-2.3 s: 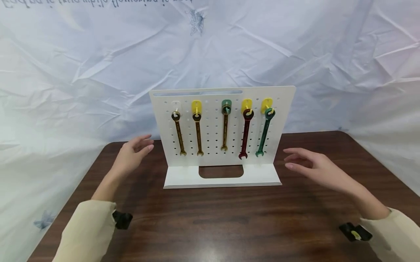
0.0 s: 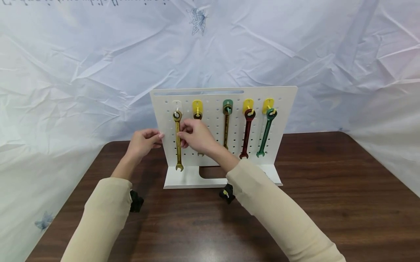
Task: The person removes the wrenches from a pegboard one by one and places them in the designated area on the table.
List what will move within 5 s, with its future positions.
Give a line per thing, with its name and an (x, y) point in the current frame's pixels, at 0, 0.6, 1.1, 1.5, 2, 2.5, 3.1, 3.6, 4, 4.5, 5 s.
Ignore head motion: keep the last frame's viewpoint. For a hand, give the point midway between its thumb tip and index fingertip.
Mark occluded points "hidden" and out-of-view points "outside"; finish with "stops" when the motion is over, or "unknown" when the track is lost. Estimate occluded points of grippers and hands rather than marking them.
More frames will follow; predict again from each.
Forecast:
gold combination wrench: (178, 141) (179, 142) (185, 148) (187, 165) (195, 190) (199, 202) (197, 217) (191, 222) stops
clear plastic pegboard hook: (177, 106) (173, 128) (179, 135) (181, 152) (186, 163) (191, 174) stops
right hand: (177, 134) (177, 133) (183, 138) (186, 157) (194, 179) (198, 190) (197, 206) (193, 210) (194, 208) (196, 187) (204, 146)

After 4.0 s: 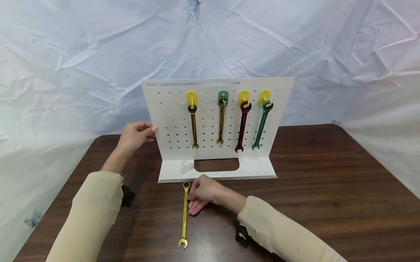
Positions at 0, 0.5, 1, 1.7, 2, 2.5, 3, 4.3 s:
gold combination wrench: (194, 127) (194, 127) (194, 127) (194, 130) (196, 133) (194, 139) (192, 136) (208, 193)
right hand: (189, 201) (192, 180) (200, 139) (194, 128) (194, 132) (193, 132) (191, 128) (208, 186)

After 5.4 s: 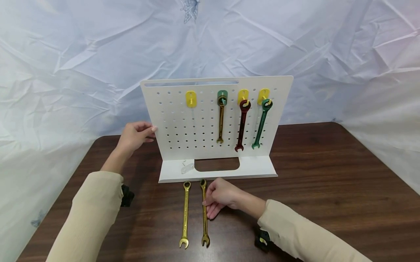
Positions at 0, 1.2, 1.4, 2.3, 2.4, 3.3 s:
right hand: (205, 206) (206, 205) (205, 202) (210, 168) (212, 163) (225, 127)

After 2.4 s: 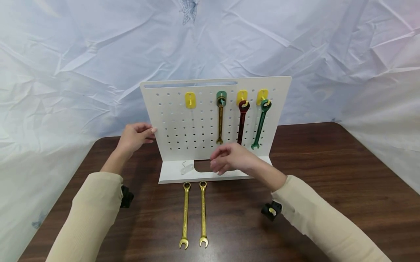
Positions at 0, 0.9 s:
right hand: (212, 163) (224, 128)

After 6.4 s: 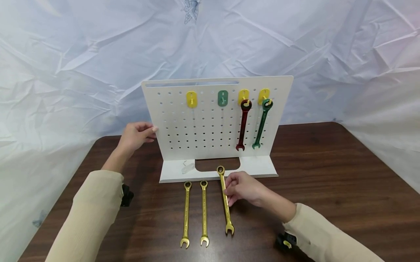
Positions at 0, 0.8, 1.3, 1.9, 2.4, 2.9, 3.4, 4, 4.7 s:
gold combination wrench: (225, 200) (223, 211) stops
right hand: (225, 194) (223, 203) (224, 204) (227, 196) (235, 168) (247, 137) (248, 126) stops

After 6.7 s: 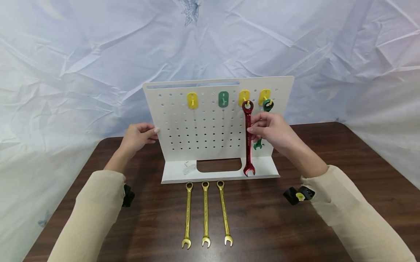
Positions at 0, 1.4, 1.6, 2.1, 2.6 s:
red combination wrench: (249, 138) (250, 137) (250, 138) (250, 143) (250, 164)
right hand: (250, 127) (253, 126) (252, 126) (253, 133) (251, 153)

